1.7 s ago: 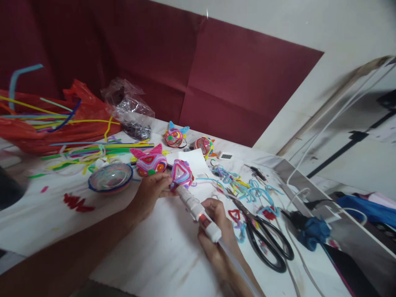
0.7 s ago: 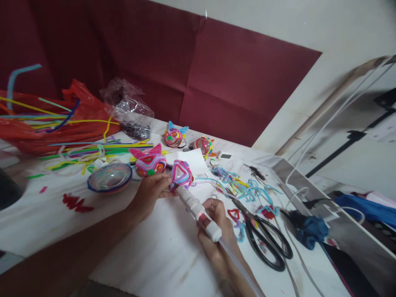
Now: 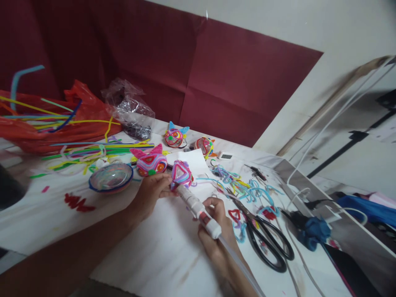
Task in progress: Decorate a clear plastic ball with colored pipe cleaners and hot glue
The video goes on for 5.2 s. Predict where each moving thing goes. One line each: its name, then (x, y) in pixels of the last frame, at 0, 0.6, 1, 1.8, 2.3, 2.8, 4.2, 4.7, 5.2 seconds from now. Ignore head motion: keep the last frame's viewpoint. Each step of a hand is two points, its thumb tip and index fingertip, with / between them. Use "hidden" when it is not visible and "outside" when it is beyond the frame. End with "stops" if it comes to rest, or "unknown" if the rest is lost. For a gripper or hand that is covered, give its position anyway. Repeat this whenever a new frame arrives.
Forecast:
pink and purple pipe-cleaner decorated ball: (181, 175) (182, 175) (182, 175) (181, 175) (181, 174) (181, 177) (181, 185) stops
white hot glue gun: (199, 212) (200, 213) (201, 213) (200, 213) (201, 214) (201, 213) (215, 204) (216, 196) (208, 203)
left hand: (176, 179)/(173, 180) (177, 180)/(174, 181) (177, 180)/(174, 181) (178, 179)/(174, 182) (175, 179)/(172, 180) (175, 178)/(172, 180) (177, 183)/(175, 184) (180, 191)/(179, 185) (175, 186)/(173, 179)
right hand: (204, 224)/(202, 206) (203, 226)/(202, 209) (203, 226)/(203, 210) (204, 227)/(203, 207) (206, 228)/(204, 209) (207, 227)/(204, 210) (214, 218)/(217, 204) (216, 209)/(219, 196) (216, 219)/(211, 201)

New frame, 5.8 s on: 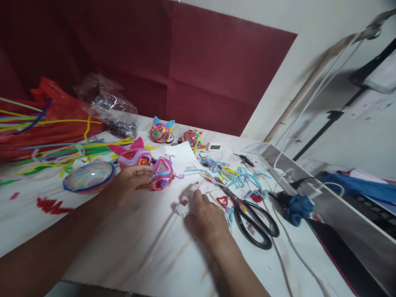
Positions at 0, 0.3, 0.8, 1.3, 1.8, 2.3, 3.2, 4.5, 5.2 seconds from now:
pink and purple pipe-cleaner decorated ball: (161, 174) (162, 176) (162, 179) (163, 192) (167, 193) (165, 190) (168, 193) (168, 194) (161, 179)
white hot glue gun: (189, 199) (187, 200) (183, 204) (183, 210) stops
left hand: (155, 178)/(154, 172) (154, 182)/(155, 173) (151, 187)/(160, 176) (153, 194)/(164, 183) (152, 197)/(164, 186) (159, 194)/(161, 187) (167, 195)/(164, 190) (163, 198)/(167, 191) (154, 174)/(152, 173)
right hand: (195, 215)/(193, 199) (191, 217)/(194, 205) (187, 202)/(185, 198) (171, 201)/(175, 169) (171, 208)/(178, 171) (171, 201)/(182, 170) (170, 196)/(181, 171) unknown

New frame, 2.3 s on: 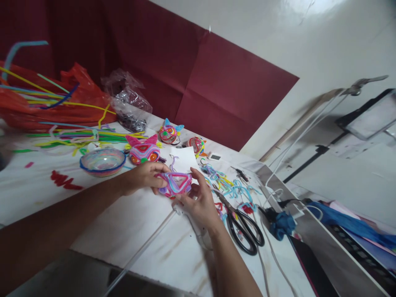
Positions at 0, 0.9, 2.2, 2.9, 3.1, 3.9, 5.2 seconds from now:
pink and purple pipe-cleaner decorated ball: (174, 184) (175, 187) (175, 188) (172, 174) stops
left hand: (172, 185)/(171, 180) (176, 188)/(172, 184) (172, 191)/(175, 185) (167, 168)/(164, 167) (163, 165)/(162, 165) (165, 166)/(163, 167) (166, 166)/(163, 165)

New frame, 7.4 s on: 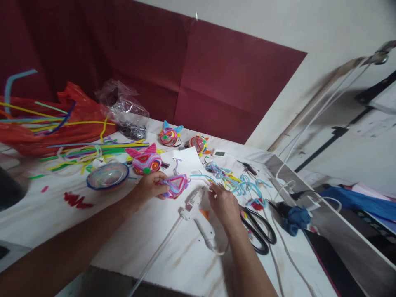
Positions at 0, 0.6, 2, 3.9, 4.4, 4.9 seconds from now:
red pipe cleaner triangle: (212, 190) (210, 188) (212, 201) (236, 199) (226, 186) (215, 179)
right hand: (213, 193)/(209, 192) (211, 194)/(207, 192) (217, 194)/(213, 189) (236, 195)/(236, 197) (231, 181)/(232, 179) (220, 176)/(220, 172)

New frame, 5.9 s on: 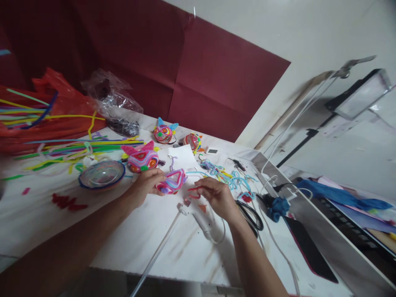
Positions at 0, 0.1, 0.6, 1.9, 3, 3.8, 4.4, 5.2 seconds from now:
red pipe cleaner triangle: (194, 193) (194, 193) (183, 180) (172, 183) stops
right hand: (198, 187)/(195, 187) (198, 186)/(194, 189) (186, 181)/(185, 183) (179, 180)/(175, 181) (177, 182)/(173, 184) stops

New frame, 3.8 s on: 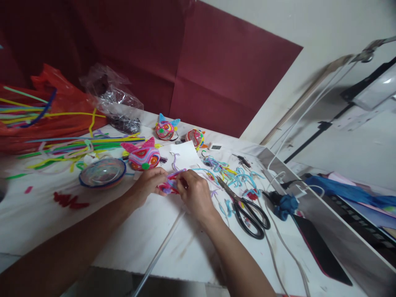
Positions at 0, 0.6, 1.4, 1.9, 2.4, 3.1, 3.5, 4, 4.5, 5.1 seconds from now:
right hand: (180, 181)/(174, 183) (181, 181)/(175, 181) (179, 182)/(175, 181) (176, 182)/(173, 182) (180, 182)/(178, 178) (181, 178)/(178, 167) (182, 177)/(172, 172) (183, 175)/(174, 174) (186, 174)/(176, 173) (188, 175)/(178, 175)

